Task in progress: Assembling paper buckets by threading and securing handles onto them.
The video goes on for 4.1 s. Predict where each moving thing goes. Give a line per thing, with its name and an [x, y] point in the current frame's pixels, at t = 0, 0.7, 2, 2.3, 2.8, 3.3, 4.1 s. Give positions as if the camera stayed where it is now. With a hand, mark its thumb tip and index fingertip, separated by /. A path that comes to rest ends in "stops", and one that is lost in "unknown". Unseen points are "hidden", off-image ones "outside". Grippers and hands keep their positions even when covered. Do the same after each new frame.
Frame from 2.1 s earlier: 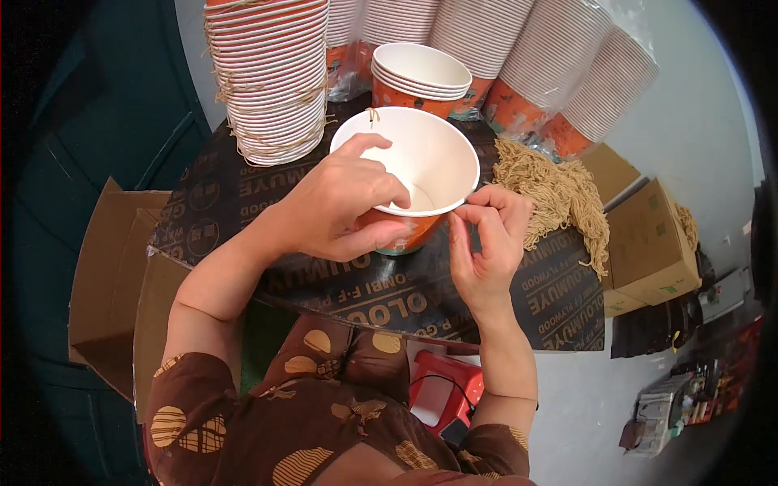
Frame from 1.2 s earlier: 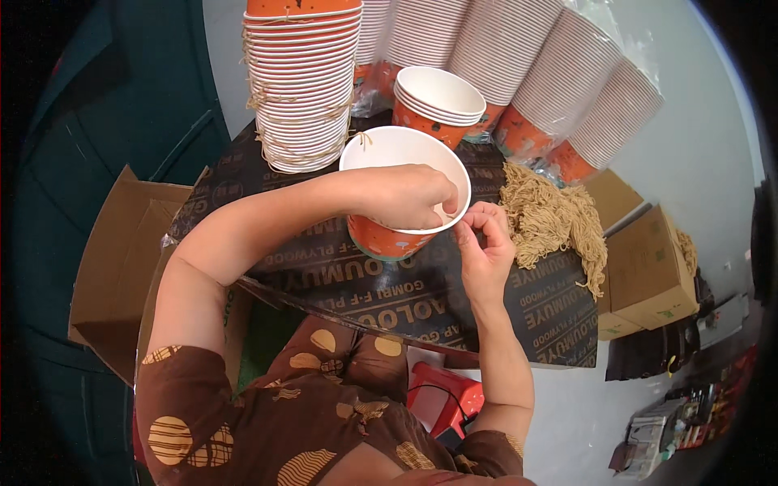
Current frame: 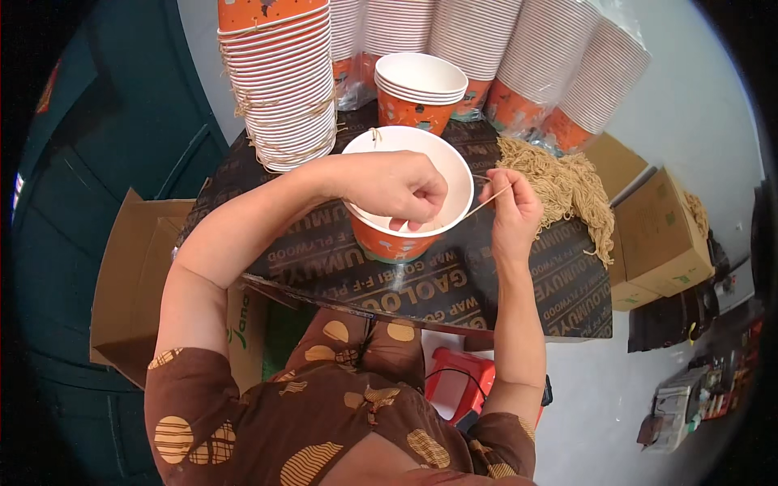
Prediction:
tan twine handle: [497, 193] [493, 205] [478, 203] [481, 203] [477, 204] [478, 195] [476, 177]
left hand: [428, 219]/[415, 222] [447, 198]/[442, 207] [462, 197]/[461, 188] [457, 210]/[457, 217] [457, 219]/[453, 226] [447, 212]/[442, 229] [469, 220]/[442, 230]
right hand: [498, 173]/[489, 172] [479, 197]/[484, 179] [460, 206]/[471, 203] [463, 205]/[471, 202] [460, 205]/[468, 202] [467, 201]/[468, 195] [474, 190]/[469, 155]

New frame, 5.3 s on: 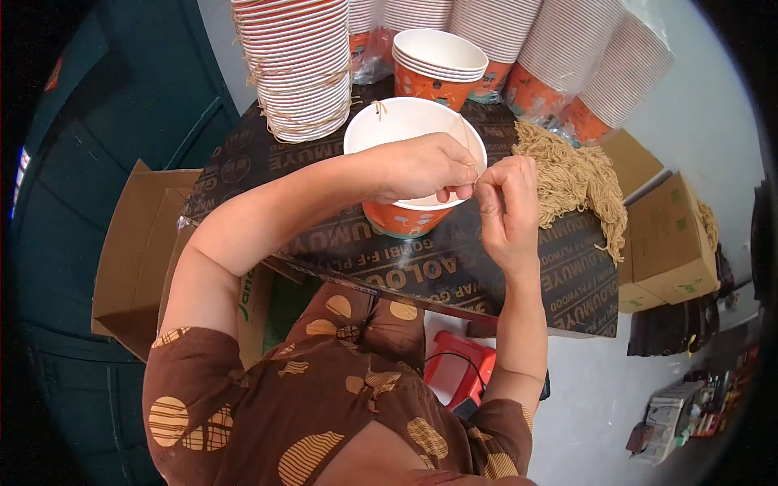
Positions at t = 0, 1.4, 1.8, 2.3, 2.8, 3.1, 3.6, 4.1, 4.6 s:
tan twine handle: [474, 160] [469, 163] [470, 165] [472, 167] [473, 167] [470, 168] [465, 164] [461, 162] [460, 153]
left hand: [477, 179]/[464, 199] [467, 172]/[465, 164] [465, 175]/[467, 168] [463, 176]/[462, 170] [464, 173]/[465, 172] [461, 167]/[460, 169] [462, 161]/[454, 168] [454, 157]/[445, 162] [453, 175]/[446, 171]
right hand: [476, 185]/[486, 187] [476, 183]/[469, 172] [471, 183]/[469, 180] [478, 186]/[476, 182] [472, 188]/[480, 187] [473, 197]/[481, 193] [478, 212]/[484, 208] [474, 225]/[482, 219] [474, 206]/[477, 199]

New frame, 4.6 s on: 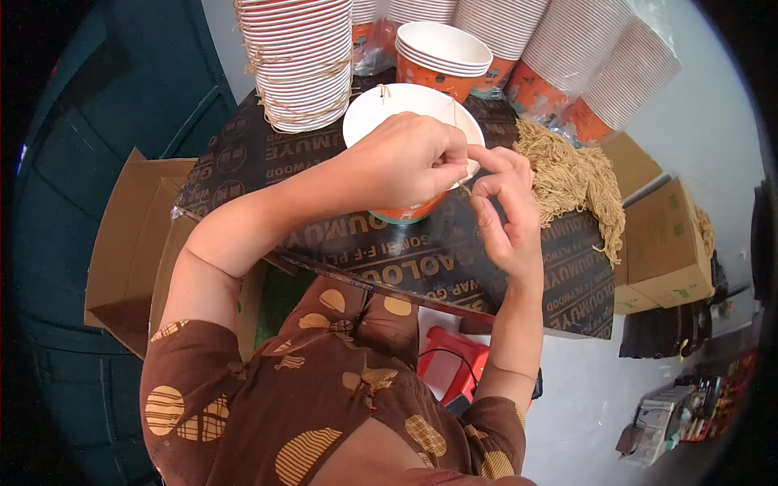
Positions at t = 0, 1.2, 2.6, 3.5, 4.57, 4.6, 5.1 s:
orange and white paper bucket: [411, 153] [422, 166] [426, 168] [429, 169] [432, 169] stops
tan twine handle: [462, 148] [449, 139] [469, 165] [471, 171] [489, 171] [492, 172] [484, 182]
left hand: [454, 170]/[447, 166] [434, 197]/[437, 192] [435, 203]/[435, 204] [437, 196]/[441, 197] [439, 206]/[437, 205] [439, 206]/[437, 205] [435, 215]/[439, 214]
right hand: [475, 202]/[479, 196] [468, 204]/[475, 206] [462, 198]/[472, 197] [463, 209]/[468, 206] [480, 203]/[487, 200] [484, 203]/[490, 200] [508, 176]/[505, 187]

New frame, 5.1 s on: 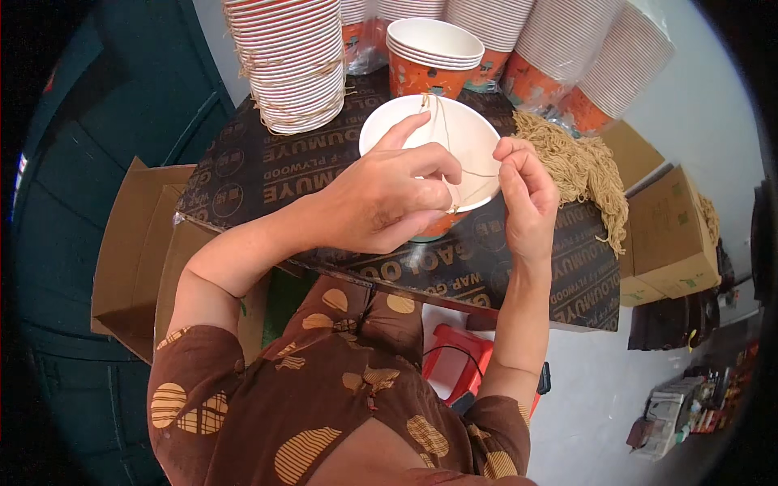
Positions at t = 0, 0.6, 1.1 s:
left hand: [430, 209]/[433, 207] [425, 224]/[432, 228] [361, 181]/[389, 174]

